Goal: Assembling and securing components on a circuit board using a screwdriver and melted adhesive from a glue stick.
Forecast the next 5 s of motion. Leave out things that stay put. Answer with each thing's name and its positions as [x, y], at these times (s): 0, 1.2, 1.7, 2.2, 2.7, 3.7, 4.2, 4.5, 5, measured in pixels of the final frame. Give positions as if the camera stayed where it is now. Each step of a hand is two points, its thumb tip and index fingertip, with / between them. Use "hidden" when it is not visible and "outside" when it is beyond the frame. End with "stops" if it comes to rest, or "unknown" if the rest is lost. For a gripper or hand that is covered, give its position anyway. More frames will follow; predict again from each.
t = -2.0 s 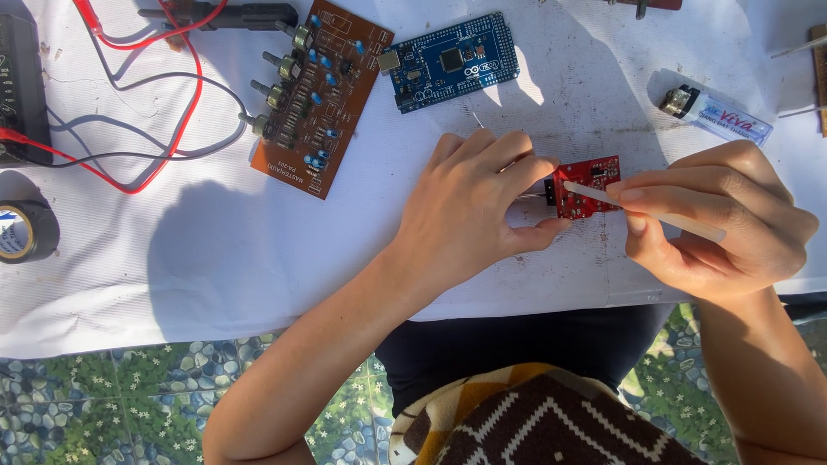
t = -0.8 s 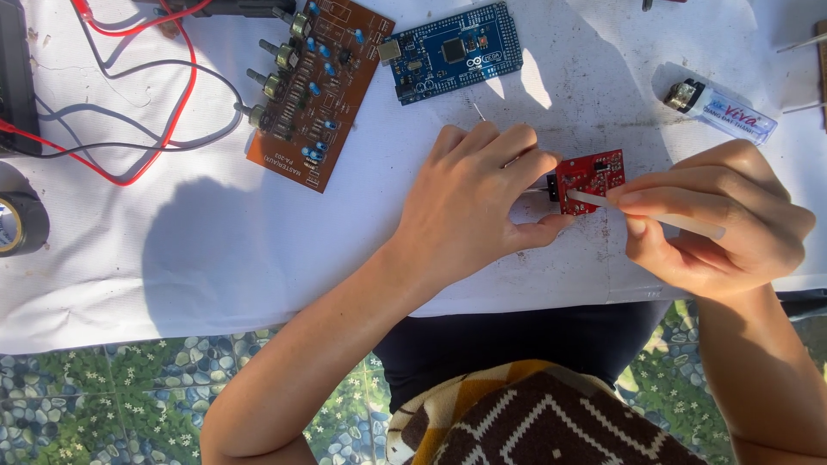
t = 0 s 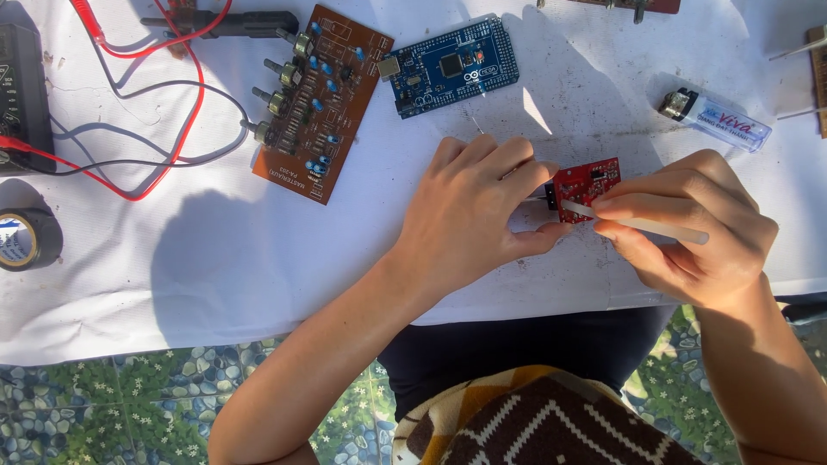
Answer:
translucent glue stick: [636, 221] [658, 234] [656, 216] [651, 202] [648, 223] [659, 181] [682, 162] [698, 178] [749, 166]
right hand: [600, 225]/[609, 210] [612, 227]/[605, 214] [608, 205]/[609, 190] [611, 193]/[607, 179] [607, 209]/[601, 205] [609, 181]/[609, 173] [649, 163]/[646, 157] [677, 172]/[676, 166] [720, 173]/[697, 154]

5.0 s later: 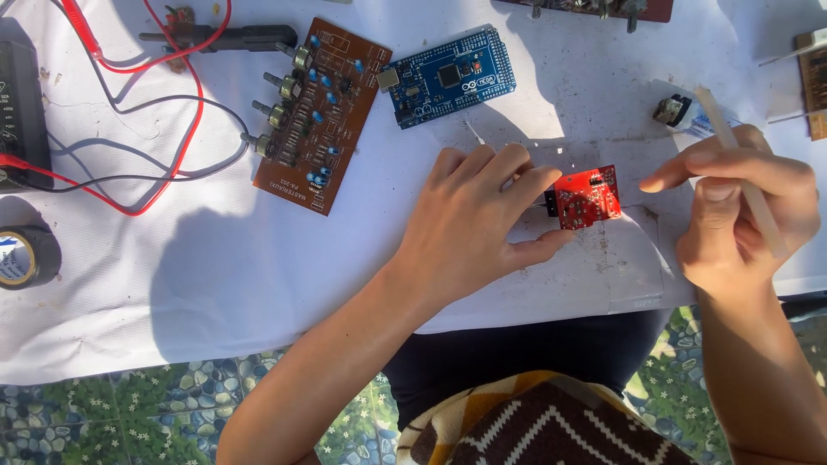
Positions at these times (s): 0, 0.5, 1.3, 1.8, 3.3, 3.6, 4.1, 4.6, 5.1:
small red circuit board: [585, 198] [586, 204] [605, 212] [605, 211] [602, 215] [583, 214] [574, 210] [564, 209] [566, 207]
translucent glue stick: [742, 172] [638, 174] [662, 180] [662, 178] [659, 188] [629, 190] [620, 187] [606, 185] [606, 176]
left hand: [569, 228]/[543, 184] [569, 230]/[552, 185] [565, 220]/[564, 199] [572, 222]/[564, 197] [569, 228]/[557, 199] [546, 224]/[541, 201] [513, 211]/[511, 208] [525, 234]/[523, 197] [524, 225]/[526, 193]
right hand: [714, 179]/[691, 160] [585, 241]/[608, 184] [595, 255]/[644, 198] [593, 254]/[648, 198] [591, 253]/[650, 206] [583, 243]/[618, 205] [575, 241]/[606, 203] [569, 238]/[593, 202] [573, 239]/[599, 192]

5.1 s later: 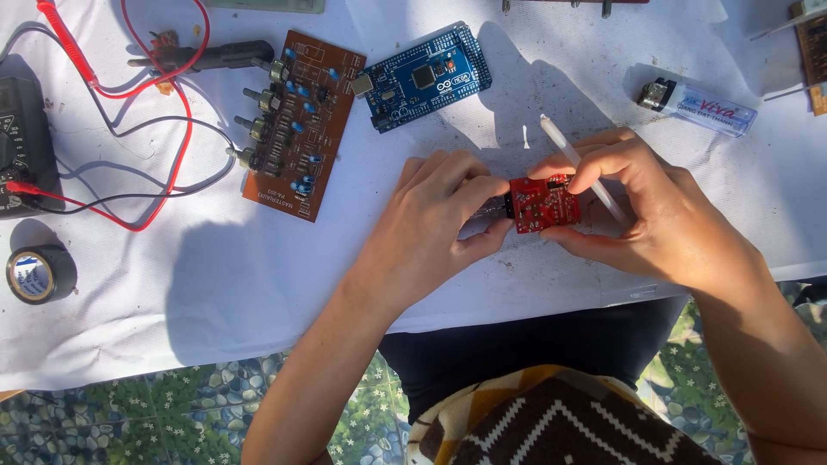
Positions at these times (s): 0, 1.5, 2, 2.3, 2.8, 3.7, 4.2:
translucent glue stick: [583, 169] [582, 170] [584, 169] [584, 171] [584, 172] [633, 173] [602, 168]
left hand: [505, 222]/[504, 190] [533, 241]/[513, 183] [509, 239]/[502, 188] [508, 228]/[500, 194] [508, 228]/[499, 194] [520, 267]/[508, 184] [519, 243]/[516, 191]
right hand: [556, 234]/[574, 186] [549, 244]/[571, 187] [548, 242]/[576, 186] [549, 238]/[575, 186] [548, 241]/[574, 187] [574, 281]/[629, 191] [555, 264]/[582, 177]

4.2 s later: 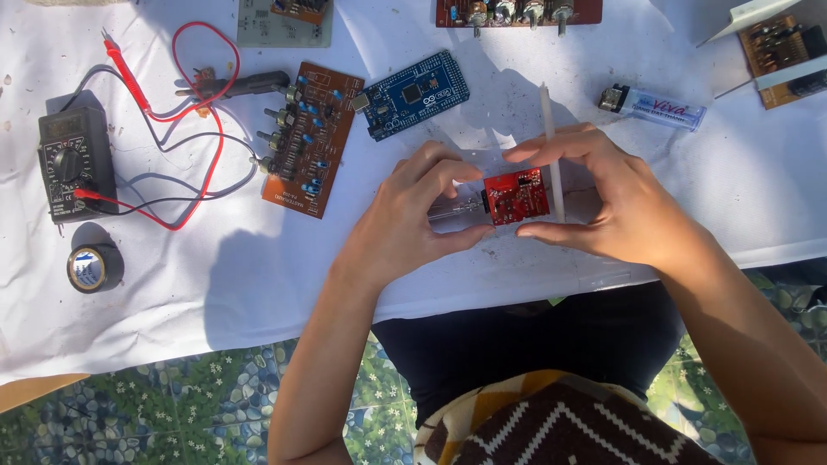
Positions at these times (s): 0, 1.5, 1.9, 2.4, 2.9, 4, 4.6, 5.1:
translucent glue stick: [553, 154] [535, 160] [580, 166] [566, 126] [501, 77] [509, 83] [514, 86] [488, 73]
Viva lighter: [653, 106] [653, 106] [653, 106] [653, 106] [628, 92] [648, 78] [649, 74] [809, 39]
left hand: [490, 224]/[480, 176] [485, 216]/[474, 186] [493, 270]/[451, 170] [534, 170]/[529, 156] [485, 81]/[496, 76] [479, 89]/[483, 85] [479, 89]/[485, 94] [462, 76]/[463, 69]
right hand: [522, 242]/[535, 161] [515, 230]/[526, 173] [598, 311]/[562, 181] [590, 283]/[573, 153] [625, 111]/[647, 76] [589, 64]/[592, 76] [604, 63]/[606, 81] [741, 21]/[717, 80]

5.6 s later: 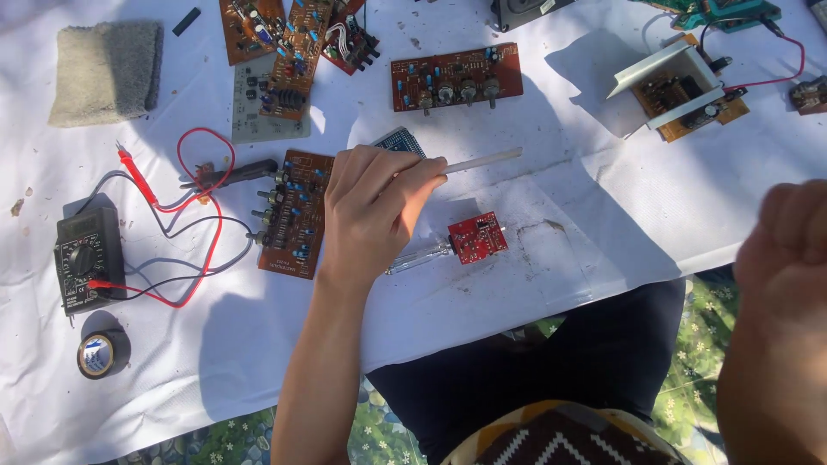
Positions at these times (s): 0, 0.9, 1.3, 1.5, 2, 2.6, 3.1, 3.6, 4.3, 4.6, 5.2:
translucent glue stick: [459, 165] [486, 188] [445, 168] [472, 189] [483, 195] [501, 192] [500, 206] [497, 214] [494, 214] [492, 212] [499, 218]
Viva lighter: [635, 134] [592, 197] [727, 170] [646, 196] [590, 207] [580, 186] [630, 211] [598, 223] [603, 230] [622, 225] [610, 234]
left hand: [438, 169]/[438, 171] [460, 192]/[458, 194] [423, 171]/[424, 171] [444, 192]/[447, 190] [458, 197]/[459, 196] [470, 207]/[477, 199] [469, 210]/[472, 208] [470, 213]/[478, 210] [478, 216]/[481, 211] [464, 210]/[472, 211] [471, 216]/[477, 214]
right hand: [817, 222]/[822, 259] [561, 171]/[565, 177] [679, 148]/[672, 160] [579, 175]/[575, 174] [560, 188]/[560, 187] [575, 179]/[582, 155] [571, 193]/[567, 187] [571, 216]/[566, 215] [568, 198]/[567, 222] [571, 210]/[559, 205] [567, 226]/[564, 229]

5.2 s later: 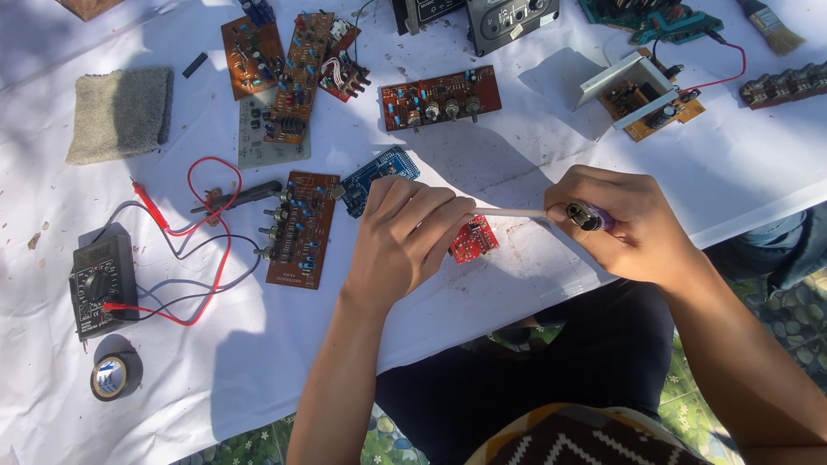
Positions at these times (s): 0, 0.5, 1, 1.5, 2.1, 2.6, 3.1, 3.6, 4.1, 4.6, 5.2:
translucent glue stick: [488, 212] [495, 217] [490, 208] [489, 205] [500, 212] [498, 215] [514, 225] [514, 228] [508, 242] [505, 237] [514, 247]
Viva lighter: [589, 217] [590, 211] [586, 213] [590, 204] [598, 200] [669, 191] [646, 247] [613, 246] [608, 239] [622, 249] [597, 242]
left hand: [464, 212]/[468, 209] [470, 213]/[478, 212] [467, 207]/[475, 203] [464, 208]/[469, 204] [476, 215]/[480, 213] [475, 212]/[477, 217] [482, 220]/[488, 220] [483, 222]/[489, 222] [485, 245]/[471, 251] [474, 235]/[475, 241] [490, 248]/[481, 256]
right hand: [550, 214]/[549, 217] [559, 187]/[564, 220] [552, 190]/[554, 207] [551, 199]/[550, 197] [562, 191]/[563, 205] [621, 198]/[622, 216] [593, 218]/[586, 215] [585, 221]/[577, 228] [576, 217]/[586, 221] [572, 223]/[569, 221] [570, 223]/[579, 227]

